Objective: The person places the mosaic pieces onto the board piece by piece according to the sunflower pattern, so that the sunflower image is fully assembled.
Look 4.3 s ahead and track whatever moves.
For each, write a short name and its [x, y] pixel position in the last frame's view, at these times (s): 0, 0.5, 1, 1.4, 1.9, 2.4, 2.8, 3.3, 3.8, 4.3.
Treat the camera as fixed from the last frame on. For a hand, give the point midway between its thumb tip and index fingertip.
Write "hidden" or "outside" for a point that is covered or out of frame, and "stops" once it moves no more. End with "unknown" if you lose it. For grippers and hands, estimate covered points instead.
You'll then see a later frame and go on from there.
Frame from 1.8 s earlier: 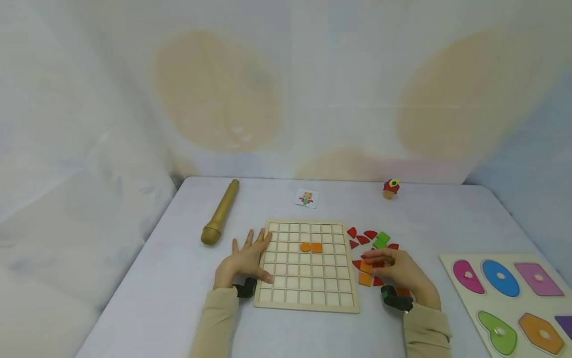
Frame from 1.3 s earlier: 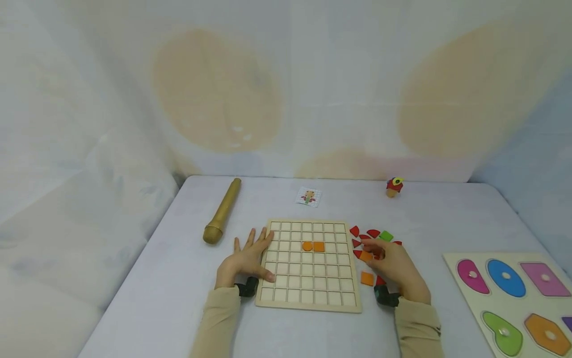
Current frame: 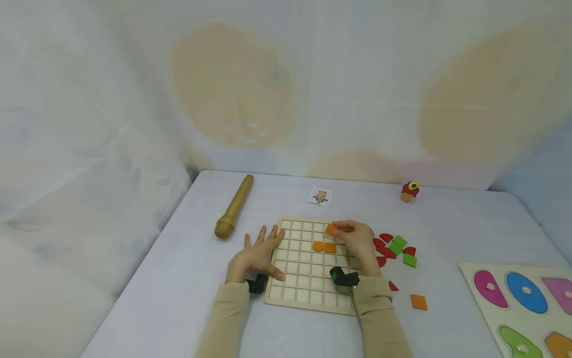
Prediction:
orange square mosaic piece: [332, 230] [318, 235] stops
orange square mosaic piece: hidden [379, 283] [379, 283] [379, 283] [379, 283] [375, 261] [370, 253] [320, 255] [317, 258] [317, 259]
right hand: [335, 228] [320, 232] [325, 229] [356, 242] [377, 273] [376, 261] [372, 249] [323, 251] [318, 255] [342, 245]

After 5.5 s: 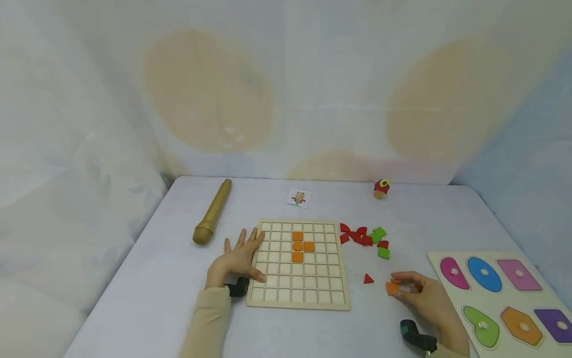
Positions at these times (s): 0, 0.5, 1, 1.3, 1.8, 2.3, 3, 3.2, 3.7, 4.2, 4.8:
orange square mosaic piece: [392, 289] [383, 274] [332, 245] [301, 242] [286, 247] stops
green square mosaic piece: [379, 233] [379, 233] [379, 233] [379, 233] [379, 233] [379, 233] [379, 233] [379, 233] [379, 233] [359, 234] [313, 250]
right hand: [394, 284] [381, 270] [333, 241] [303, 238] [287, 242] [319, 231] [389, 229] [385, 233] [382, 232] [365, 232] [318, 247]

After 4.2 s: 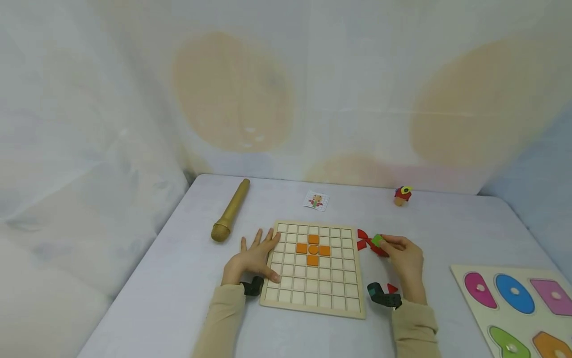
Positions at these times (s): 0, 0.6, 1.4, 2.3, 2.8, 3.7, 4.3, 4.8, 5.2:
green square mosaic piece: [377, 241] [328, 254] [312, 271] stops
green square mosaic piece: [394, 247] [394, 247] [394, 247] [394, 247] [393, 248] [383, 244] [334, 262] [314, 282] [311, 285]
right hand: [383, 239] [333, 251] [315, 270] [392, 243] [398, 246] [387, 242] [337, 258] [318, 278] [316, 282]

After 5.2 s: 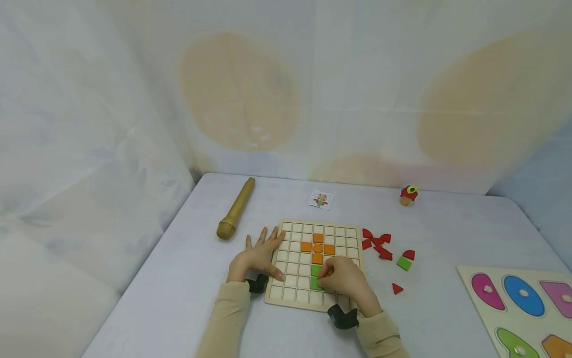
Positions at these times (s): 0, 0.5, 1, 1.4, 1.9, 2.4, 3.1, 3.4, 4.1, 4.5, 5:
green square mosaic piece: [404, 263] [404, 263] [403, 264] [402, 262] [399, 263] [383, 260] [326, 281] [319, 293] stops
right hand: [320, 281] [357, 256] [410, 261] [408, 264] [405, 262] [387, 256] [329, 276] [323, 289] [320, 296] [326, 286] [386, 250]

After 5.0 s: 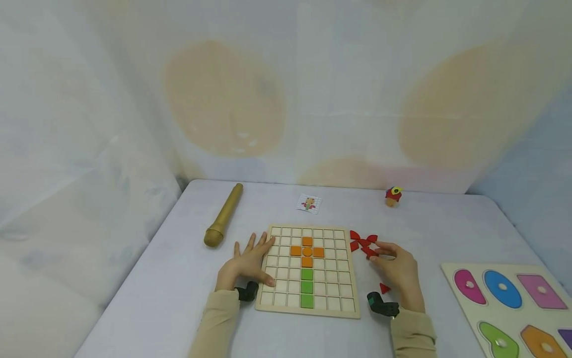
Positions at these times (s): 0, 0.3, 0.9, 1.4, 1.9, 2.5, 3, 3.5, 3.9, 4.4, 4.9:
red quarter-circle mosaic piece: [374, 255] [376, 255] [377, 255] [382, 248] [348, 255] [319, 276] stops
red quarter-circle mosaic piece: [369, 252] [369, 252] [369, 252] [369, 252] [369, 252] [369, 252] [369, 252] [369, 252] [372, 253] [372, 253] [356, 265]
right hand: [374, 250] [372, 253] [371, 254] [383, 247] [351, 250] [319, 271] [321, 265] [367, 244] [376, 250] [372, 253] [358, 263]

